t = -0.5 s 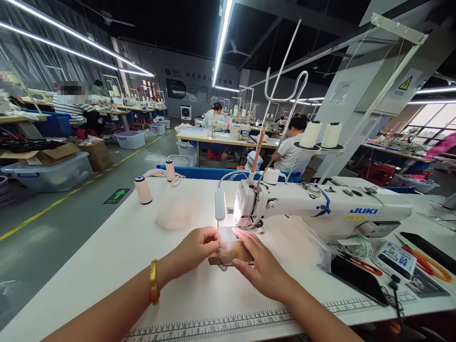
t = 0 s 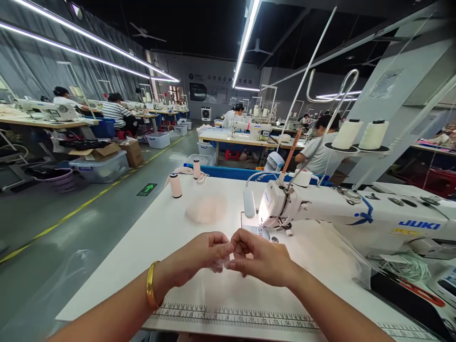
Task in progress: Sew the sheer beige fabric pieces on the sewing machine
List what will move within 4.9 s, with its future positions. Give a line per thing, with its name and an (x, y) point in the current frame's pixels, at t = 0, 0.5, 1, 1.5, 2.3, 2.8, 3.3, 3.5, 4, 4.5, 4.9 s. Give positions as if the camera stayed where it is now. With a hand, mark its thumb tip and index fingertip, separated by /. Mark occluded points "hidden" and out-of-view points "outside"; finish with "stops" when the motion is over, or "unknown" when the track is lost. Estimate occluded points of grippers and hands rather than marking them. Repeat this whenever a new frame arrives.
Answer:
sheer beige fabric piece: (223, 260) (190, 243) (187, 234) (199, 207) (211, 206) (233, 202) stops
sheer beige fabric piece: hidden hidden hidden hidden hidden (319, 232) (321, 237) (289, 254) (272, 270) stops
left hand: (237, 246)/(230, 254) (197, 220)/(191, 232) (200, 219)/(196, 228) (195, 192)/(194, 196) (205, 200)/(206, 195) unknown
right hand: (225, 268)/(235, 255) (216, 238)/(225, 241) (210, 227)/(216, 232) (213, 193)/(215, 195) unknown

